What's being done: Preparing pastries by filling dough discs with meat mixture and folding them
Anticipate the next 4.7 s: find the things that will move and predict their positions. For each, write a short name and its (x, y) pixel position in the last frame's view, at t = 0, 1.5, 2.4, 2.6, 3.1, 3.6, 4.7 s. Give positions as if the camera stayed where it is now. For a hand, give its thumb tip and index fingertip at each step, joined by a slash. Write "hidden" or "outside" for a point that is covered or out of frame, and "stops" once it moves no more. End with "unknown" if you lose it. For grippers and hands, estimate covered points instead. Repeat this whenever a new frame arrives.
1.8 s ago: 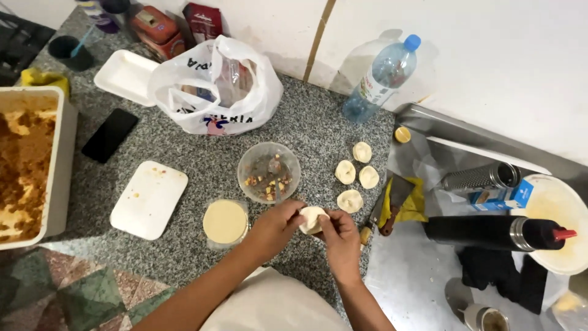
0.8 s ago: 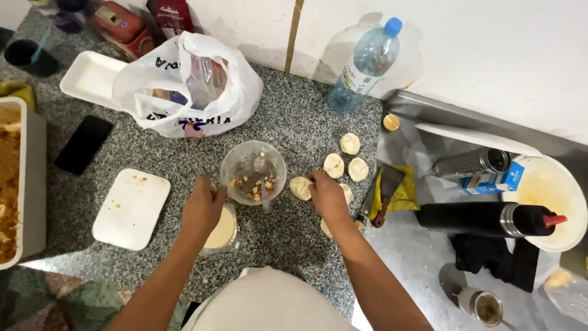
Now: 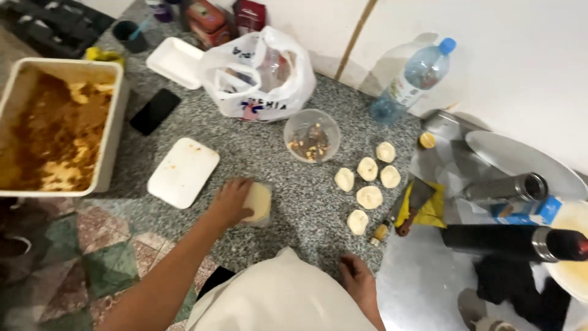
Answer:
stack of dough discs: (254, 202) (230, 136) stops
stained white foam tray: (183, 172) (183, 172) (217, 200) (219, 202) (213, 204) (213, 221) (305, 152)
kitchen drawer: hidden hidden hidden (187, 246) (187, 246) (170, 235) hidden
left hand: (252, 213)/(252, 180) (191, 156)/(199, 154) (181, 223)/(191, 215) (145, 309)/(153, 292) outside (182, 246)/(184, 245) (262, 164)/(269, 167)
right hand: (341, 266)/(340, 259) (302, 312)/(303, 304) (300, 274)/(302, 265) (285, 278)/(284, 269) (211, 256)/(210, 228) (219, 277)/(214, 252) (305, 180)/(319, 168)

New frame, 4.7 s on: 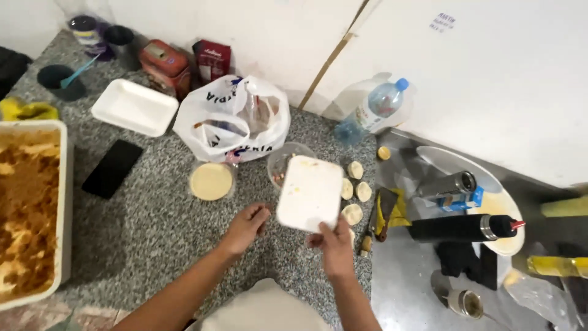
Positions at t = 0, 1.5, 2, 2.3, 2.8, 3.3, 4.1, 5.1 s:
stack of dough discs: (211, 181) (211, 181) (211, 181) (216, 178) (216, 178) (219, 179) (234, 213) (236, 213)
stained white foam tray: (311, 194) (312, 137) stops
white tub of meat filling: (28, 211) outside (70, 229) (80, 228) stops
left hand: (267, 211)/(273, 212) (78, 237)/(76, 249) (153, 266)/(157, 235) (227, 201)/(228, 186) (233, 199)/(231, 184) (231, 194)/(229, 187) (243, 227)/(236, 234) (246, 220)/(241, 221)
right hand: (323, 224)/(328, 208) (305, 245)/(307, 232) (295, 278)/(298, 264) (303, 298)/(305, 284) (307, 309)/(310, 296) (303, 298)/(304, 282) (286, 291)/(287, 277) (252, 248)/(253, 226)

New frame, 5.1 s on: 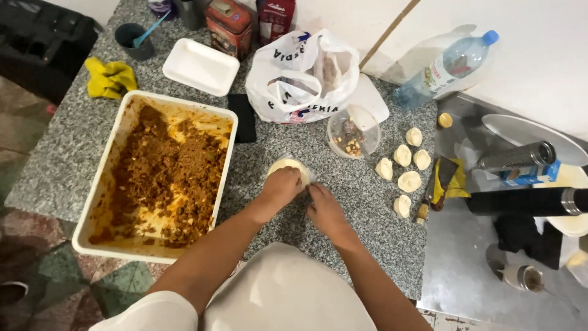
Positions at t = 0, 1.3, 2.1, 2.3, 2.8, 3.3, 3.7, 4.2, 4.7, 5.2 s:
single dough disc: hidden (311, 196) (419, 181) (423, 192) (407, 210) (396, 198) (387, 210) (374, 206) (275, 230) (239, 276)
clear plastic separator film: hidden hidden (350, 118) (324, 80) hidden hidden hidden hidden hidden hidden
left hand: (300, 181)/(294, 181) (312, 174)/(313, 171) (328, 99)/(343, 93) (307, 81)/(311, 75) (333, 64)/(333, 48) (351, 86)/(358, 60) (250, 53)/(259, 46) (243, 89)/(254, 93) (254, 211)/(278, 209) (221, 268)/(245, 243)
right hand: (307, 207)/(308, 187) (331, 194)/(327, 191) (436, 185)/(429, 174) (441, 199)/(445, 187) (425, 215)/(426, 205) (417, 203)/(412, 191) (408, 217)/(409, 211) (382, 208)/(385, 194) (291, 232)/(282, 202) (375, 186)/(376, 184)

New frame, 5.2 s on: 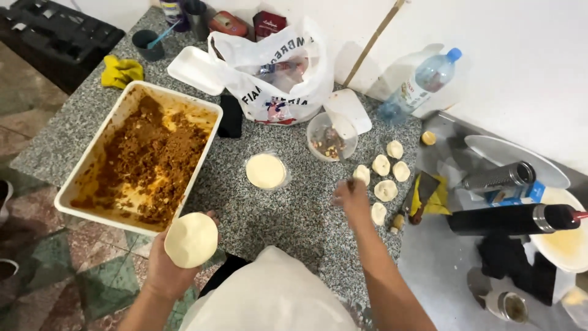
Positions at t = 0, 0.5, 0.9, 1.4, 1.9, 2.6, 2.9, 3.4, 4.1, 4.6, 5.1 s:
single dough disc: (191, 240) (171, 263) (175, 255) (183, 253) (130, 250) (74, 229) (79, 231) (61, 232) stops
metal spoon: (335, 144) (336, 138) (335, 138) (340, 133) (294, 164) (150, 180) (155, 149) (129, 148) (148, 200) (156, 205) (153, 213)
left hand: (173, 226)/(204, 213) (151, 253)/(178, 234) (156, 243)/(182, 227) (163, 242)/(190, 227) (100, 241)/(128, 224) (47, 215)/(78, 201) (54, 222)/(84, 212) (36, 216)/(70, 207) stops
right hand: (342, 181)/(346, 181) (335, 145)/(342, 146) (343, 156)/(334, 150) (348, 157)/(343, 139) (302, 184)/(296, 175) (138, 205)/(140, 199) (141, 162)/(141, 152) (111, 161)/(115, 155) (140, 213)/(145, 208) (149, 209)/(150, 205) (138, 216)/(143, 212)

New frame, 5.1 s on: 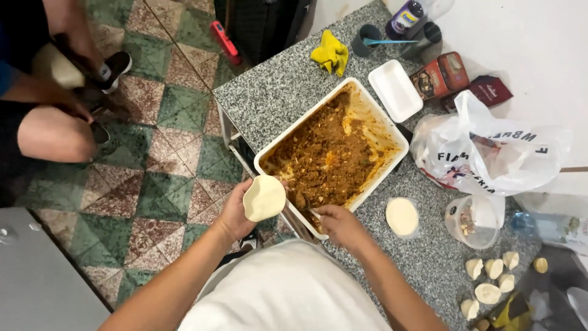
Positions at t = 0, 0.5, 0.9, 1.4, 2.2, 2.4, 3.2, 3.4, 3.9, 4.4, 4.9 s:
single dough disc: (264, 198) (311, 170) (317, 154) (317, 162) (261, 172) (261, 174) (296, 162) (288, 159) (266, 155) (271, 161) (292, 150)
metal spoon: (310, 209) (325, 171) (323, 171) (328, 170) (312, 208) (316, 215) (307, 174) (329, 170) (300, 198) (312, 183) (304, 163)
left hand: (254, 176)/(276, 176) (295, 148)/(314, 150) (295, 133)/(319, 134) (297, 137)/(324, 139) (239, 153)/(268, 151) (240, 155)/(267, 152) (275, 140)/(302, 137) (267, 136)/(294, 133) (242, 134)/(269, 129) (248, 142)/(275, 137) (271, 127)/(297, 120)
right hand: (323, 220)/(317, 212) (332, 197)/(330, 177) (328, 209)/(327, 187) (341, 201)/(332, 182) (322, 219)/(315, 213) (322, 223)/(317, 217) (323, 207)/(316, 185) (344, 201)/(336, 182) (312, 210)/(304, 202) (328, 198)/(321, 188) (319, 196)/(312, 177)

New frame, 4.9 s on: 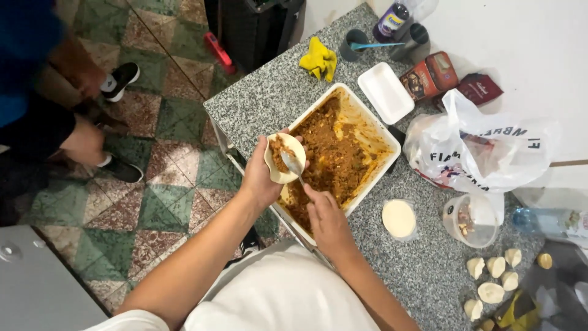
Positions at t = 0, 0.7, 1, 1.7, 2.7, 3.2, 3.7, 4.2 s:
single dough disc: (285, 158) (290, 154) (289, 154) (298, 186) (228, 169) (42, 98) outside outside
metal spoon: (296, 171) (299, 175) (316, 176) hidden (293, 218) hidden hidden hidden
left hand: (262, 137)/(289, 129) (269, 131)/(296, 126) (267, 132)/(293, 127) (282, 160)/(307, 160) (226, 185)/(227, 159) (21, 90)/(32, 80) outside outside
right hand: (312, 204)/(305, 185) (317, 207)/(308, 190) (328, 207)/(319, 190) (314, 180)/(311, 186) (222, 167)/(232, 160) (59, 89)/(67, 81) outside outside

